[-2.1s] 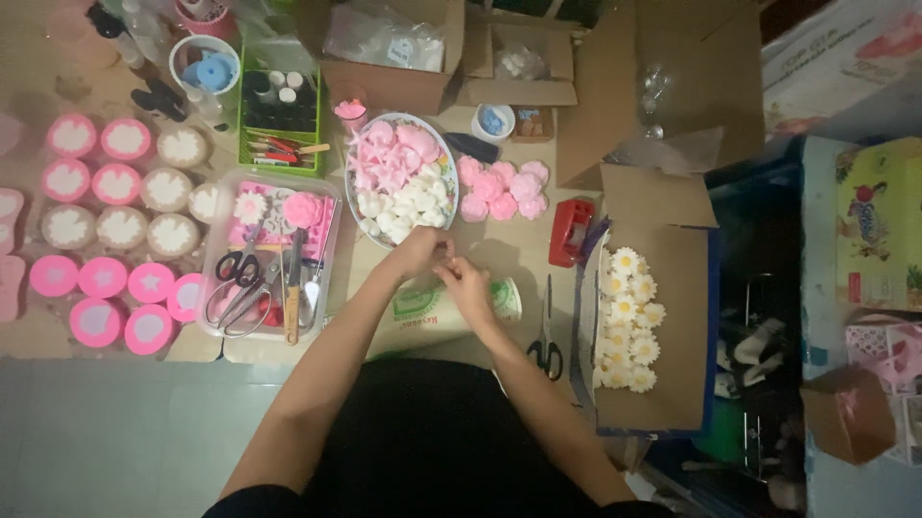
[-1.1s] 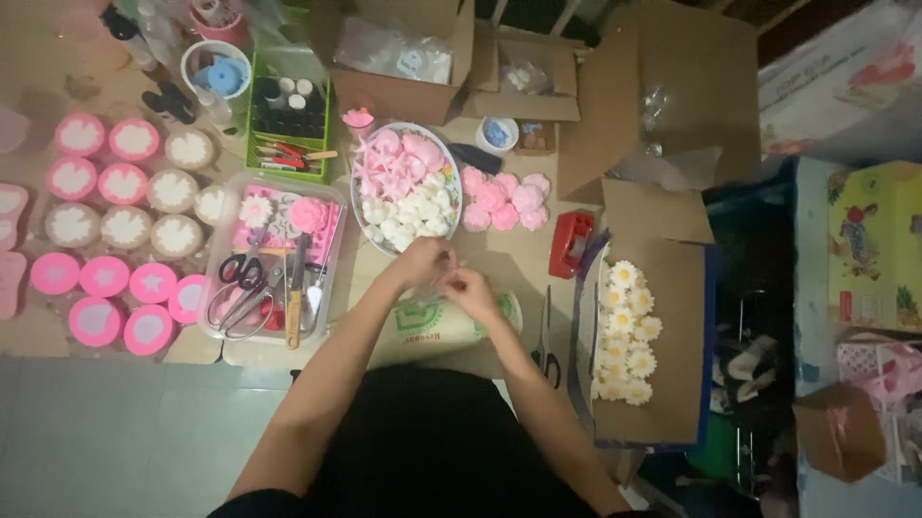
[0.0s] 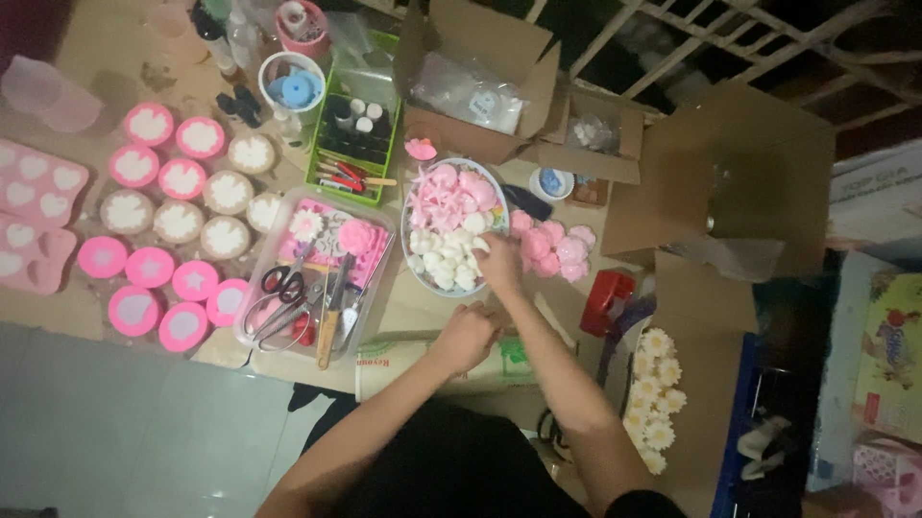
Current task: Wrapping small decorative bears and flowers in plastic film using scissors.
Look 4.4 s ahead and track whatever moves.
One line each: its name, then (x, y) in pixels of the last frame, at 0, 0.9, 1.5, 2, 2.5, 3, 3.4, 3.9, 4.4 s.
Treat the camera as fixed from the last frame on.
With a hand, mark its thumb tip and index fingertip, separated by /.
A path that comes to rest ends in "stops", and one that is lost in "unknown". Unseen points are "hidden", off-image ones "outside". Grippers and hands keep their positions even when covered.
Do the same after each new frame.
black-handled scissors: (549, 426) (549, 426) (549, 426) (549, 426) (549, 426) (590, 418) (568, 430) (561, 468) (569, 439)
small white decorative figure: (480, 245) (486, 349) (490, 352) (490, 350) (494, 349) (490, 355) (490, 353) (497, 348) (494, 344)
left hand: (496, 336)/(498, 328) (492, 332)/(494, 328) (487, 335)/(486, 333) (479, 336)/(483, 340) (494, 360)/(496, 348) (499, 349)/(493, 352) (499, 349)/(495, 354) (504, 345)/(496, 350) (500, 338)/(497, 342)
right hand: (473, 252)/(480, 237) (498, 346)/(486, 338) (490, 367)/(504, 339) (490, 361)/(492, 344) (490, 362)/(497, 353) (578, 426)/(584, 423) (550, 449)/(555, 455) (582, 475)/(549, 501) (574, 439)/(554, 459)

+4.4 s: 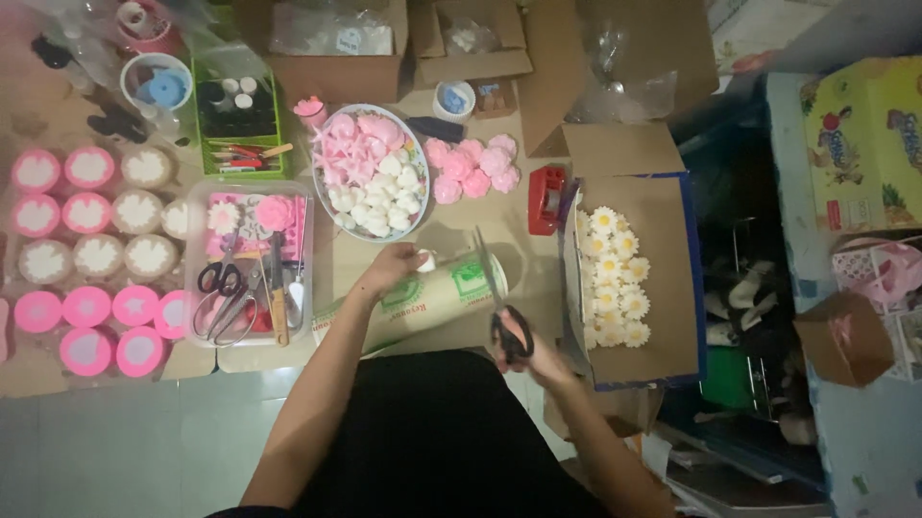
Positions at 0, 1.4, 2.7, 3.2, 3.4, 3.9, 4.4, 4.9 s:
black-handled scissors: (501, 309) (492, 325) (560, 378) stops
small white decorative figure: (425, 262) (421, 219) (479, 213) (484, 231) (486, 255) (489, 283) (476, 249) (471, 233)
left hand: (427, 254)/(429, 261) (420, 217)/(421, 220) (466, 203)/(477, 201) (483, 230)/(496, 218) (485, 247)/(489, 217) (489, 261)/(483, 241) (472, 257)/(480, 240) (472, 244)/(469, 216)
right hand: (509, 310)/(500, 337) (487, 336)/(486, 326) (501, 242)/(501, 237) (508, 226)/(507, 215) (499, 241)/(508, 231) (504, 272)/(505, 255) (512, 253)/(497, 239) (501, 245)/(509, 242)

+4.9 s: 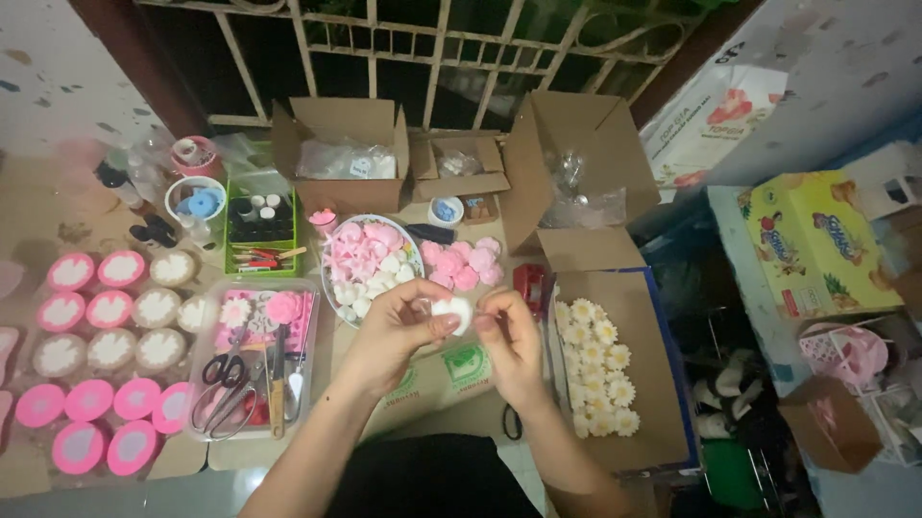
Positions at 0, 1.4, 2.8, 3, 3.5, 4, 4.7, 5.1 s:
roll of plastic film with green print: (419, 386) (419, 386) (419, 386) (419, 386) (419, 386) (419, 386) (391, 378) (406, 325)
small white decorative figure: (452, 314) (470, 310) (476, 358) (485, 392) (454, 349) hidden hidden hidden
left hand: (453, 323)/(450, 301) (473, 330)/(475, 248) (465, 363)/(480, 332) (465, 396)/(493, 376) (450, 358)/(452, 339) (355, 316)/(340, 306) (246, 368)/(247, 371) (162, 427)/(146, 438)
right hand: (477, 322)/(483, 320) (480, 322)/(483, 313) (482, 346)/(468, 322) (486, 382)/(471, 387) (452, 387)/(457, 398) (486, 380)/(482, 386) (478, 356)/(479, 352) (486, 318)/(506, 309)

